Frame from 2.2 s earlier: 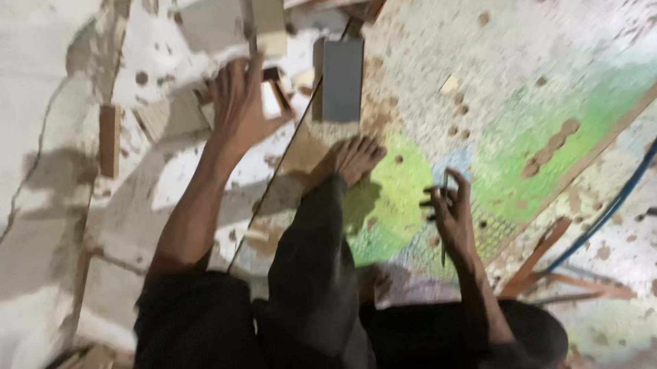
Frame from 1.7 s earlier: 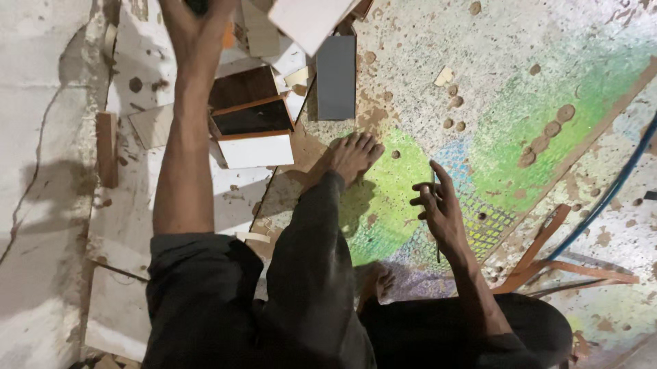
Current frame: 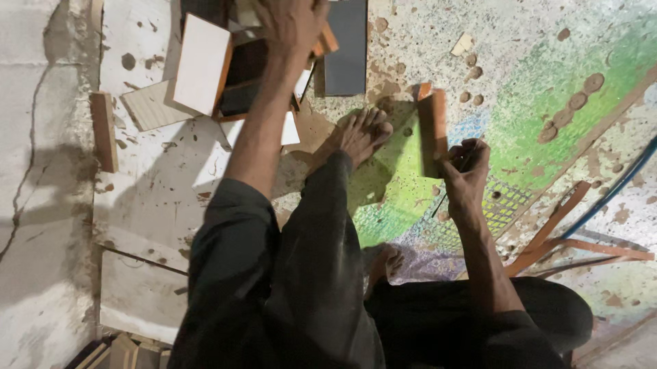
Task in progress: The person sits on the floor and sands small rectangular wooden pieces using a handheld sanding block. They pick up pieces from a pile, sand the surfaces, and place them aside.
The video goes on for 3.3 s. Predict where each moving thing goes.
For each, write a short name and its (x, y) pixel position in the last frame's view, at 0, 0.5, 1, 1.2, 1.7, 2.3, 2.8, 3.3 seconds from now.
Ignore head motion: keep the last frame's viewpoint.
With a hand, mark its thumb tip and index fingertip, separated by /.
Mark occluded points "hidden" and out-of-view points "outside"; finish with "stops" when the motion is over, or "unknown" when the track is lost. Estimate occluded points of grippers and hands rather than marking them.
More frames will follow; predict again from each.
flat slotted metal blade: (450, 190) (435, 199) (444, 199) (448, 199) (457, 199) hidden hidden (419, 218)
small black and grey sanding block: hidden hidden (429, 159) (421, 159) (423, 160) (425, 162) (448, 161) (429, 165)
wide woodgrain piece with loose edge strip: (433, 131) (412, 138) (418, 134) (418, 133) (416, 133) (417, 136) (448, 126) (431, 136)
right hand: (439, 154)/(464, 142) (427, 168)/(435, 151) (412, 162)/(438, 148) (413, 164)/(437, 146) (411, 168)/(435, 149) (407, 164)/(437, 147) (421, 165)/(453, 153) (408, 163)/(442, 153)

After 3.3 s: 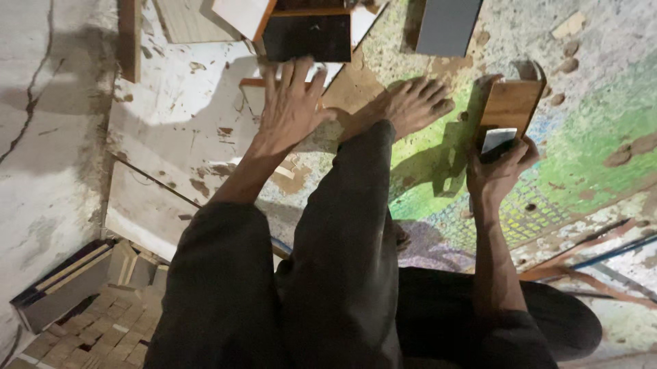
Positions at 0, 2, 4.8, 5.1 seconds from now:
small black and grey sanding block: (498, 145) (499, 140) (561, 126) (569, 132)
wide woodgrain piece with loose edge strip: (509, 113) (511, 111) (594, 98) (603, 103)
left hand: (331, 111)/(325, 59) outside unknown
right hand: (474, 139)/(517, 133) (474, 138)/(514, 130) (537, 129)/(574, 125) (545, 133)/(583, 128)

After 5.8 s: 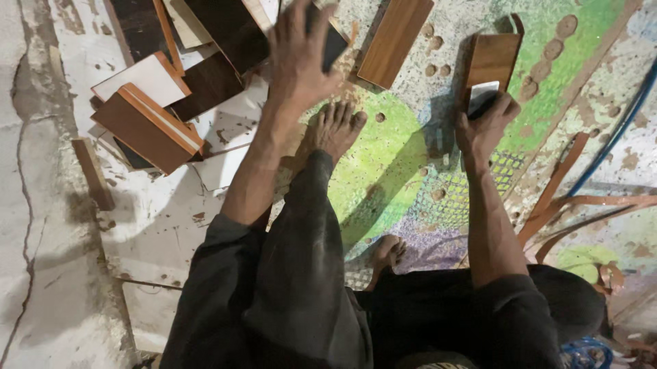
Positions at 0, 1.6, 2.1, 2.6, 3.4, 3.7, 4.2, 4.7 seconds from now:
small black and grey sanding block: (483, 99) (473, 109) (479, 111) (468, 111) (471, 101) (471, 86) (462, 88) (463, 82)
wide woodgrain piece with loose edge strip: (492, 68) (486, 76) (498, 80) (488, 81) (488, 69) (486, 51) (470, 59) (472, 54)
grey laminated piece: (326, 41) (289, 54) stops
reddish brown piece with orange edging: (147, 128) (147, 128) (147, 128) (130, 96) (76, 130) (117, 184) stops
right hand: (457, 105)/(497, 93) (454, 111)/(482, 106) (459, 120)/(488, 113) (448, 111)/(474, 116) (449, 100)/(484, 97) (450, 92)/(487, 85) (445, 94)/(475, 80) (449, 94)/(479, 73)

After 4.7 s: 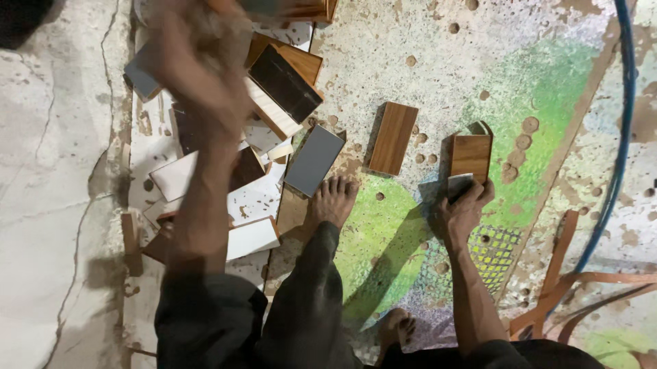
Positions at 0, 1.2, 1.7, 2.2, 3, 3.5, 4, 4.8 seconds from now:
flat slotted metal blade: hidden hidden hidden (401, 248) hidden hidden (536, 311) (634, 260)
small black and grey sanding block: (460, 187) (486, 193) (443, 206) (406, 200) (554, 298) (522, 293) (525, 253) (560, 211)
wide woodgrain piece with loose edge strip: (470, 160) (497, 161) (577, 252) stops
long woodgrain piece: (393, 138) (387, 148) (440, 162) stops
dark brown laminated piece: (251, 10) (383, 195) stops
woodgrain piece with orange edging: hidden hidden hidden (339, 91) (473, 235) (503, 214) (510, 220) (521, 231)
left hand: (266, 51)/(246, 29) (401, 152)/(387, 118) unknown
right hand: (448, 194)/(473, 180) (472, 199)/(501, 187) (436, 206)/(454, 195) (395, 209)/(420, 201) (535, 286)/(579, 291) (504, 280)/(544, 281) (510, 246)/(545, 244) (546, 219)/(570, 196)

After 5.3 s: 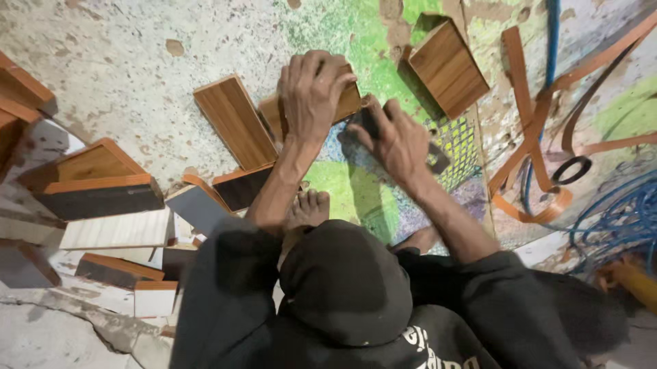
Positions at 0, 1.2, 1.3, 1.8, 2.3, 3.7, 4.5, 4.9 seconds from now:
flat slotted metal blade: (429, 154) (422, 171) (415, 179) (415, 109) (414, 155) (418, 200) (401, 156) (393, 146)
small black and grey sanding block: (368, 123) (366, 141) (364, 144) (338, 80) (355, 120) hidden hidden hidden
woodgrain piece with orange edging: (310, 103) (326, 128) (329, 105) (328, 117) (321, 123) (340, 136) (345, 136) (340, 132)
left hand: (347, 83)/(338, 71) (319, 101)/(321, 80) (332, 84)/(322, 59) (312, 78)/(322, 58) (264, 88)/(249, 71) (367, 157)/(376, 106) (361, 123)/(354, 112) (358, 119)/(352, 111)
right hand: (353, 129)/(372, 96) (350, 152)/(362, 130) (348, 146)/(364, 124) (329, 102)/(343, 68) (336, 136)/(361, 93) (409, 162)/(435, 140) (411, 181)/(409, 160) (407, 172)/(408, 152)

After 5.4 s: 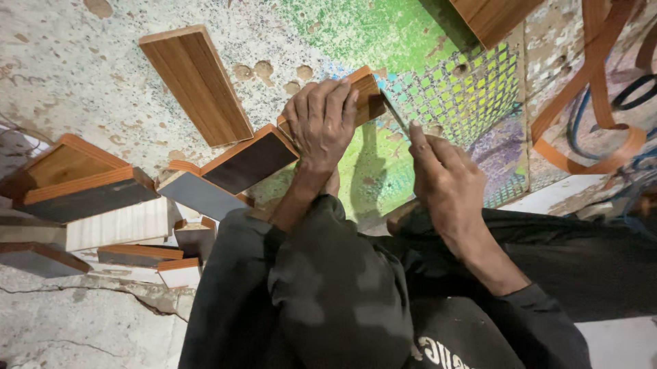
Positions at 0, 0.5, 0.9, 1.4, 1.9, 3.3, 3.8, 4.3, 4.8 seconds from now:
flat slotted metal blade: (396, 115) (402, 123) (388, 98) (386, 98) hidden (415, 176) (445, 182) (410, 121) (435, 135)
woodgrain piece with orange edging: (337, 105) (338, 108) (335, 101) (343, 102) (341, 93) (344, 128) (344, 150) (383, 175) (376, 153)
left hand: (354, 92)/(345, 83) (351, 89)/(342, 83) (352, 88)/(345, 84) (350, 91)/(348, 81) (352, 93)/(347, 77) (388, 82)/(384, 78) (381, 116)/(384, 110) (399, 150)/(393, 133) (386, 140)/(379, 100)
right hand: (414, 151)/(410, 125) (420, 143)/(420, 125) (406, 124)/(400, 116) (400, 107)/(396, 101) (380, 84)/(379, 78) (423, 194)/(425, 194) (443, 185)/(462, 174) (404, 149)/(414, 137) (432, 165)/(437, 150)

